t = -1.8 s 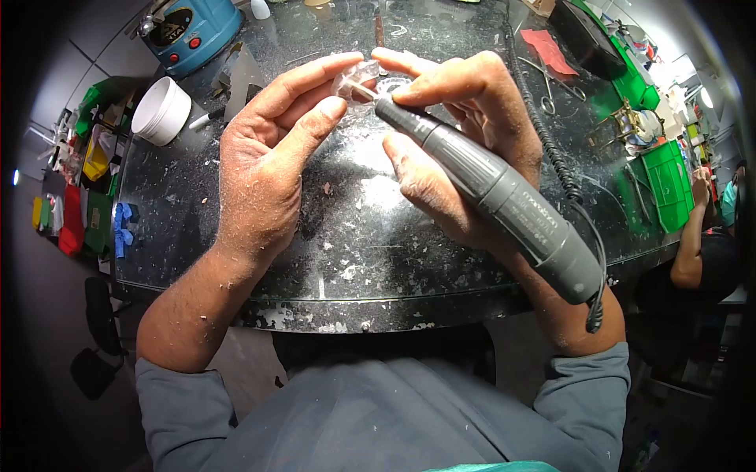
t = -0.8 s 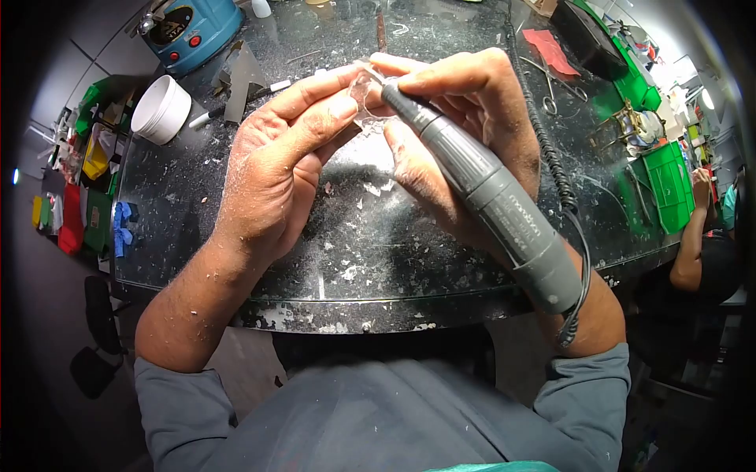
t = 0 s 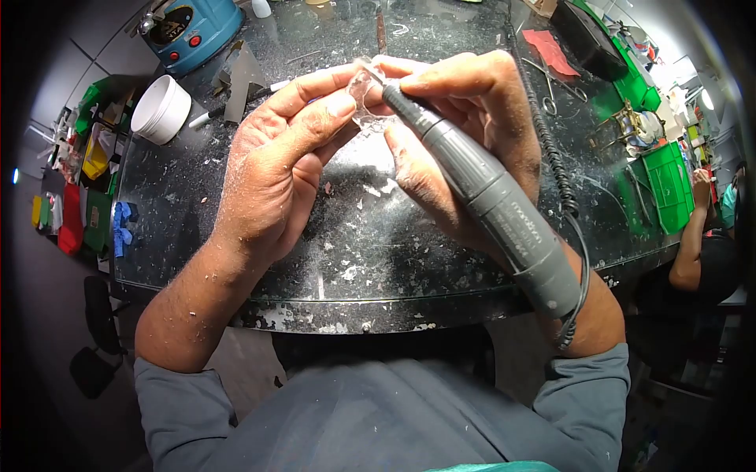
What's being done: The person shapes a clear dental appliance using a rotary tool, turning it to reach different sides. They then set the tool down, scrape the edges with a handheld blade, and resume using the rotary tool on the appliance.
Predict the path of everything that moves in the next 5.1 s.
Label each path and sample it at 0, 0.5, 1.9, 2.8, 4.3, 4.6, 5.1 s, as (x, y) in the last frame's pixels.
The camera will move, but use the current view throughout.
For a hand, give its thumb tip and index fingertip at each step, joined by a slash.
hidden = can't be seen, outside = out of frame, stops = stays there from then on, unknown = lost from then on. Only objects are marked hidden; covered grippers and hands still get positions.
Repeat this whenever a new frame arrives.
clear dental appliance: (366, 96) (363, 94) hidden (350, 88) (360, 104) (362, 105) (367, 107)
right hand: (389, 144)/(417, 78) (379, 148)/(413, 85) (387, 156)/(415, 89) (386, 155)/(414, 87) (385, 143)/(418, 78) (382, 160)/(413, 96) (380, 153)/(410, 91)

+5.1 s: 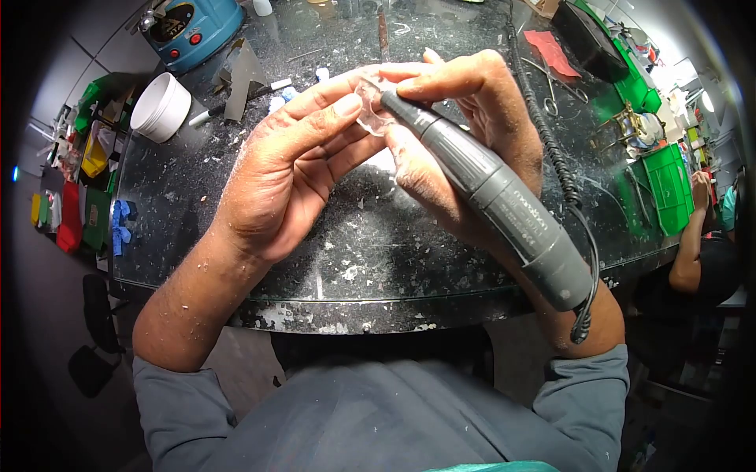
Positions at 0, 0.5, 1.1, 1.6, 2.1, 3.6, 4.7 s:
gray corded rotary tool: (496, 192) (489, 199) (486, 203) (483, 207) (487, 207) (473, 218) (476, 221)
clear dental appliance: (370, 106) (366, 105) (360, 101) (352, 97) (353, 98) (347, 106) (344, 103)
left hand: (334, 95)/(377, 76) (343, 96)/(365, 79) (349, 111)/(352, 84) (346, 110)/(346, 81) (353, 111)/(348, 84) (333, 107)/(336, 95) (339, 110)/(332, 97)
right hand: (383, 153)/(414, 90) (378, 162)/(409, 99) (377, 171)/(404, 106) (395, 154)/(398, 102) (393, 155)/(402, 97) (371, 183)/(383, 117) (384, 170)/(389, 119)

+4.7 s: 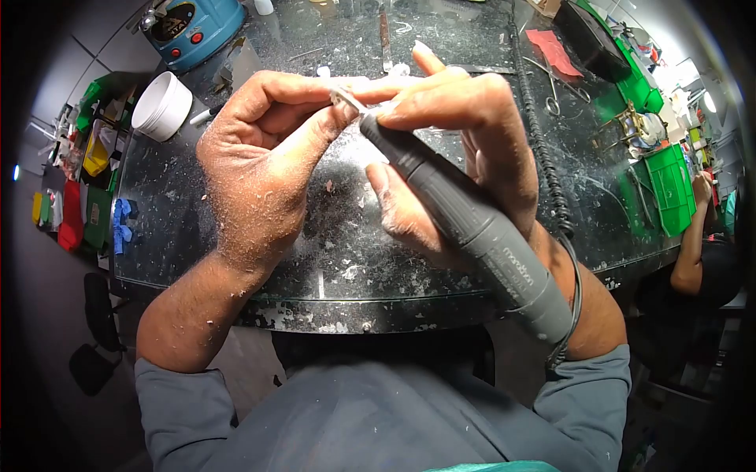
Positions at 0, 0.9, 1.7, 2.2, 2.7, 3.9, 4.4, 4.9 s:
clear dental appliance: (344, 101) (343, 96) (360, 84) stops
left hand: (339, 108)/(332, 96) (325, 107)/(330, 89) (324, 103)/(327, 81) (312, 108)/(327, 85) (313, 109)/(329, 86) (341, 124)/(340, 103) (334, 124)/(339, 100) (344, 110)/(339, 94)
right hand: (384, 169)/(389, 117) (390, 171)/(396, 118) (369, 190)/(381, 131) (369, 191)/(379, 131) unknown

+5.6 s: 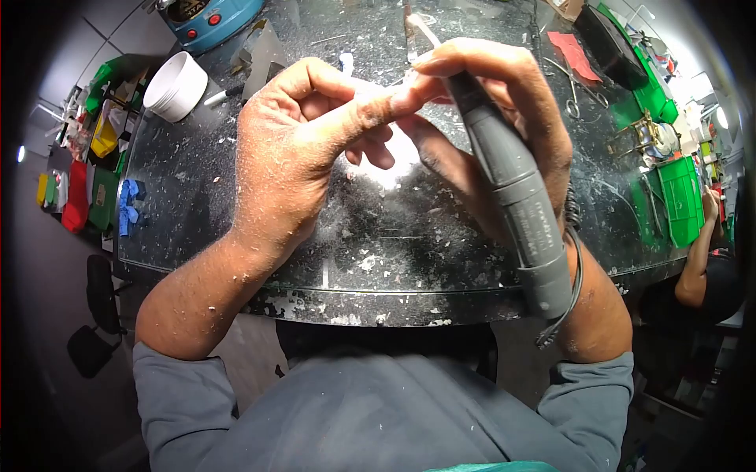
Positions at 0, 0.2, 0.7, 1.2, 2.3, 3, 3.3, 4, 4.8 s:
gray corded rotary tool: (512, 177) (558, 195) (512, 212) (521, 215) (528, 181) (514, 184) (506, 198) (503, 197) (532, 150)
clear dental appliance: (392, 92) (376, 91) (372, 103) (373, 108) (390, 85) (401, 91) (405, 90) (405, 94) (404, 101)
left hand: (391, 96)/(370, 99) (386, 92)/(364, 93) (366, 110)/(365, 96) (361, 112)/(366, 98) (382, 93)/(376, 60) (358, 69)/(387, 57) (363, 68)/(391, 63) (373, 82)/(398, 65) (387, 98)/(399, 78)
right hand: (406, 124)/(431, 47) (457, 113)/(433, 61) (412, 166)/(421, 105) (419, 165)/(419, 106) (435, 95)/(458, 22) (429, 99)/(440, 50) (440, 126)/(429, 61) (439, 126)/(428, 62) (427, 106)/(426, 55)

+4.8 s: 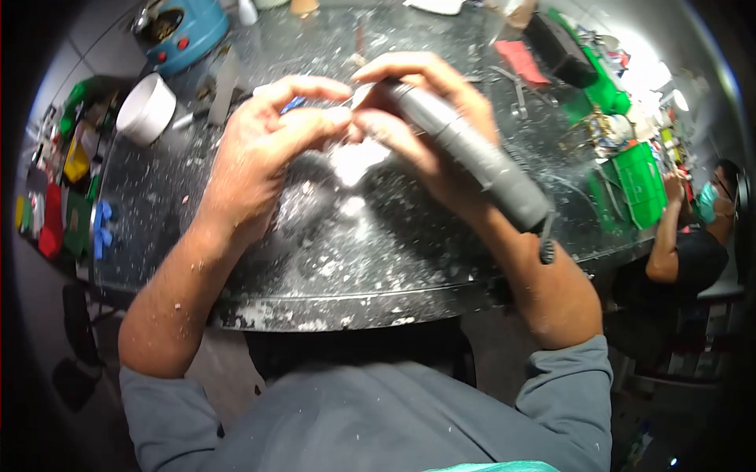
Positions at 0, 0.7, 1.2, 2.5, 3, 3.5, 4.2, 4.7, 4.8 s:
gray corded rotary tool: (468, 147) (486, 149) (458, 168) (457, 175) (454, 176) (481, 177) (454, 166) stops
clear dental appliance: (350, 116) (352, 116) (345, 106) (344, 100) (342, 87) (369, 90) (357, 107) (352, 112) (349, 113)
left hand: (334, 114)/(347, 96) (309, 96)/(338, 82) (306, 98)/(334, 81) (314, 99)/(335, 74) (315, 104)/(326, 67) (334, 103)/(344, 79) (337, 104)/(345, 81) (334, 103)/(343, 85) (331, 107)/(344, 88)
right hand: (370, 118)/(368, 73) (392, 91)/(414, 31) (369, 132)/(385, 84) (370, 130)/(385, 81) (361, 136)/(381, 83) (379, 107)/(411, 53) (393, 112)/(390, 65) (385, 114)/(381, 68) (386, 112)/(385, 67)

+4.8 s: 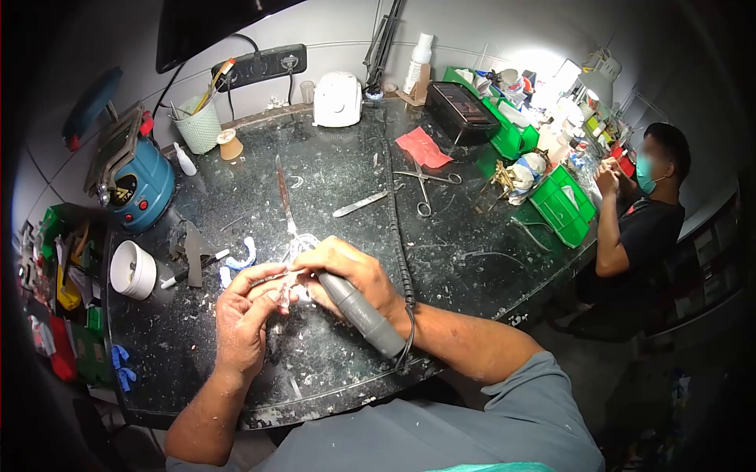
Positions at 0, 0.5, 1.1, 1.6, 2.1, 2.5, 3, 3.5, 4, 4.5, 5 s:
gray corded rotary tool: (357, 310) (349, 294) (334, 326) (326, 316) (317, 332) (312, 336) stops
clear dental appliance: (287, 293) (264, 286) (269, 281) (257, 277) (251, 279) stops
left hand: (275, 289)/(279, 266) (277, 281)/(270, 253) (256, 274)/(258, 254) (257, 277)/(258, 263) (258, 280)/(256, 260) (259, 281)/(257, 263) (256, 282)/(255, 262) (257, 281)/(254, 257) (254, 280)/(251, 257) (257, 282)/(253, 264) (256, 283)/(252, 266)
right hand: (309, 286)/(298, 263) (285, 281)/(282, 254) (279, 299)/(268, 271) (280, 300)/(281, 272) (270, 317)/(265, 292) (267, 321)/(261, 300) (268, 319)/(265, 299) (269, 324)/(265, 302) (272, 323)/(267, 302) (273, 316)/(266, 297) (272, 315)/(268, 296)

